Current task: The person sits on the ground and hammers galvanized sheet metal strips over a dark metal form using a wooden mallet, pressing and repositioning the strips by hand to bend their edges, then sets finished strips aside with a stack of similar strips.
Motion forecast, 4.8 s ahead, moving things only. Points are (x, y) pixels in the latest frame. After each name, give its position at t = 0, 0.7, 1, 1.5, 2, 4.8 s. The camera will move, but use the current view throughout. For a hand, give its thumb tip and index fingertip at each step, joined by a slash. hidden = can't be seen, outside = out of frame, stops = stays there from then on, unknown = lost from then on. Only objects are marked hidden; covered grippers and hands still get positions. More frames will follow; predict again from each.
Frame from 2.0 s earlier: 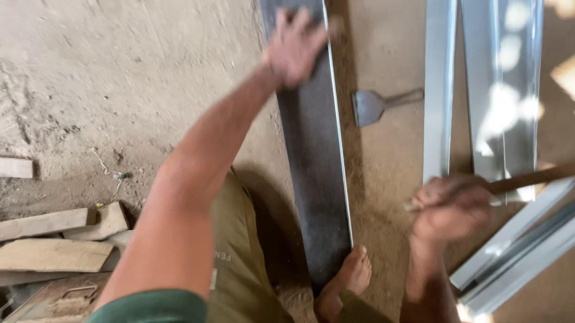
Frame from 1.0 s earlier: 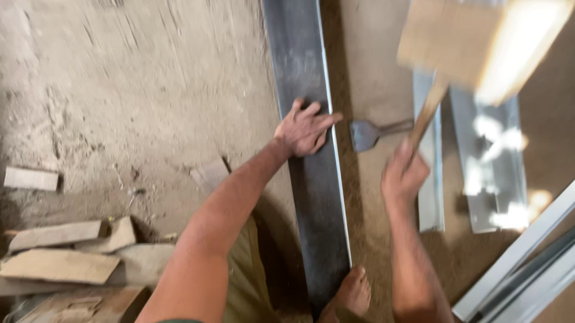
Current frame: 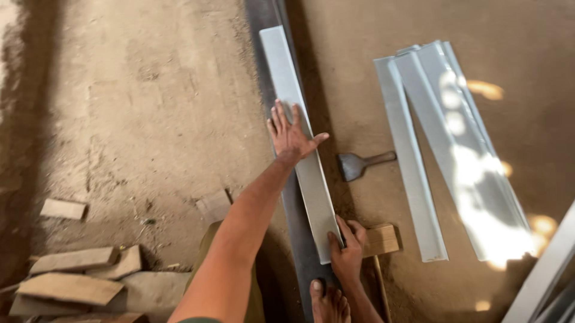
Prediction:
wooden mallet: (376, 254) (379, 276) (371, 233) (326, 40) (341, 60) (407, 254)
galvanized sheet metal strip: (301, 148) (299, 142) (298, 132) (298, 128) (298, 125) (313, 190)
left hand: (327, 136)/(292, 102) (298, 60)/(284, 43) (285, 59)/(284, 45) (288, 59)/(285, 46) (287, 64)/(285, 45) (325, 172)/(309, 150)
right hand: (332, 232)/(339, 216) (379, 251)/(390, 247) (370, 210)/(373, 206) (331, 79)/(323, 94) (335, 99)/(331, 115) (382, 293)/(378, 309)

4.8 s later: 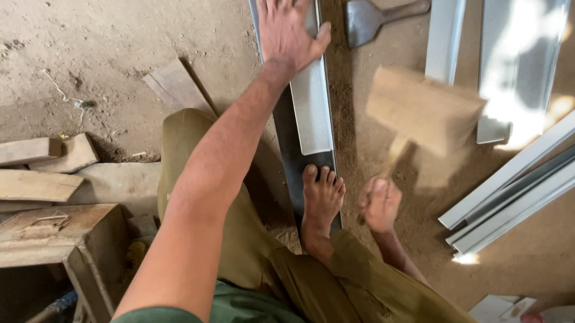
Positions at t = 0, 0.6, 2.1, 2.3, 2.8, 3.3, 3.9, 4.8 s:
wooden mallet: (407, 136) (360, 155) (363, 146) stops
galvanized sheet metal strip: (304, 54) (307, 51) (327, 137) (327, 146) (306, 120) (276, 33) outside outside
thin metal rod: hidden hidden outside outside (418, 222) (416, 185) hidden hidden
left hand: (324, 24)/outside (330, 74)/(316, 25) outside outside unknown
right hand: (371, 176)/(364, 190) (367, 202)/(362, 216) (283, 185)/(289, 178) (285, 182)/(288, 174) (285, 192)/(291, 187) (376, 146)/(386, 137) (326, 152)/(328, 145) (328, 163)/(328, 156)

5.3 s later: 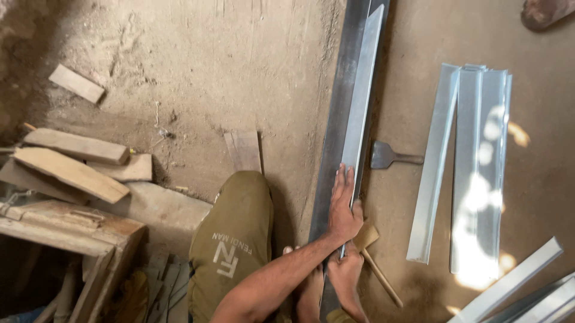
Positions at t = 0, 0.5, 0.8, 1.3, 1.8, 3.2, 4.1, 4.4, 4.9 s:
wooden mallet: (365, 248) (365, 248) (365, 248) (365, 248) (365, 248) (365, 248) (365, 248) (370, 240) outside
galvanized sheet metal strip: (360, 121) (372, 161) (344, 290) outside outside hidden hidden hidden hidden
galvanized sheet metal strip: (434, 161) (434, 161) (434, 161) (434, 161) (434, 161) (335, 101) (331, 117) (334, 112) (337, 117)
thin metal rod: hidden (358, 107) (356, 132) hidden hidden (334, 128) (345, 138) (350, 125) (353, 127)
left hand: (356, 202)/(348, 166) (348, 157)/(350, 154) (360, 96)/(368, 114) unknown
right hand: (337, 244)/(340, 238) (345, 258)/(355, 238) (280, 255)/(278, 243) outside outside (321, 237)/(328, 230) (348, 259)/(360, 255) (372, 256)/(379, 251) (396, 50)/(405, 38)

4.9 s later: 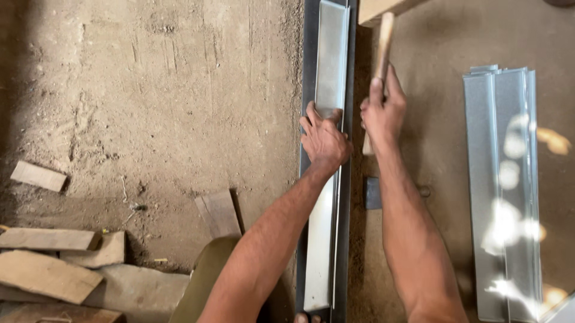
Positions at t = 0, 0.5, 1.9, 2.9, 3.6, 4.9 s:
wooden mallet: (387, 20) (388, 37) (381, 46) (372, 42) (382, 57) (407, 33)
right hand: (374, 85)/(385, 66) (377, 101)/(394, 82) (376, 105)/(391, 88) (380, 99)/(396, 78) (379, 118)/(395, 97) (385, 107)/(401, 86)

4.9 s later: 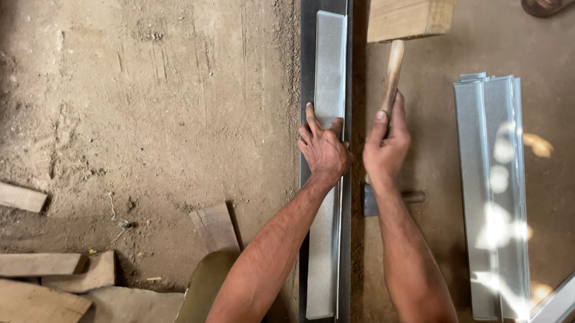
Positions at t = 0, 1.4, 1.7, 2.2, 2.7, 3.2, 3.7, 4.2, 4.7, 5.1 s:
wooden mallet: (399, 40) (399, 75) (387, 142) (369, 102) (369, 101) (373, 132) (376, 174) (390, 167) (383, 147) (367, 206)
left hand: (343, 150)/(340, 121) (342, 181)/(338, 151) (343, 182)/(339, 151) (342, 180)/(339, 149) (342, 180)/(339, 153) (340, 204)/(338, 181) (340, 226)/(338, 200) (341, 228)/(339, 203) (341, 235)/(338, 209) (341, 249)/(339, 223)
right hand: (379, 114)/(394, 92) (376, 145)/(390, 125) (376, 193)/(389, 174) (379, 165)/(387, 147) (378, 170)/(388, 154) (374, 198)/(386, 184) (370, 241)/(374, 222) (375, 232)/(373, 225) (373, 211)/(366, 202) (372, 268)/(373, 254)

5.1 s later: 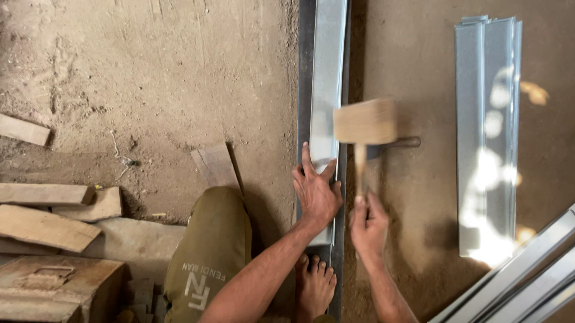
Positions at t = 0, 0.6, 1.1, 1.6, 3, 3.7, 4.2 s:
wooden mallet: (361, 142) (398, 161) (395, 136) (381, 174) (375, 208) (358, 225) (363, 240)
galvanized sheet metal strip: (326, 103) (326, 107) (327, 112) (326, 116) (324, 138) (324, 147) (322, 161)
thin metal rod: (340, 121) (340, 124) (340, 129) (340, 133) (337, 154) (337, 164) (335, 178)
left hand: (335, 187)/(335, 163) (334, 195)/(333, 170) (334, 205)/(333, 180) (334, 217)/(334, 192) (332, 245)/(330, 225) (319, 240)/(324, 230) (309, 239)/(317, 230)
right hand: (364, 199)/(366, 188) (367, 203)/(367, 192) (369, 182)/(373, 168) (364, 213)/(365, 205) (359, 256)/(363, 242) (352, 273)/(351, 269) (354, 293)/(350, 287)

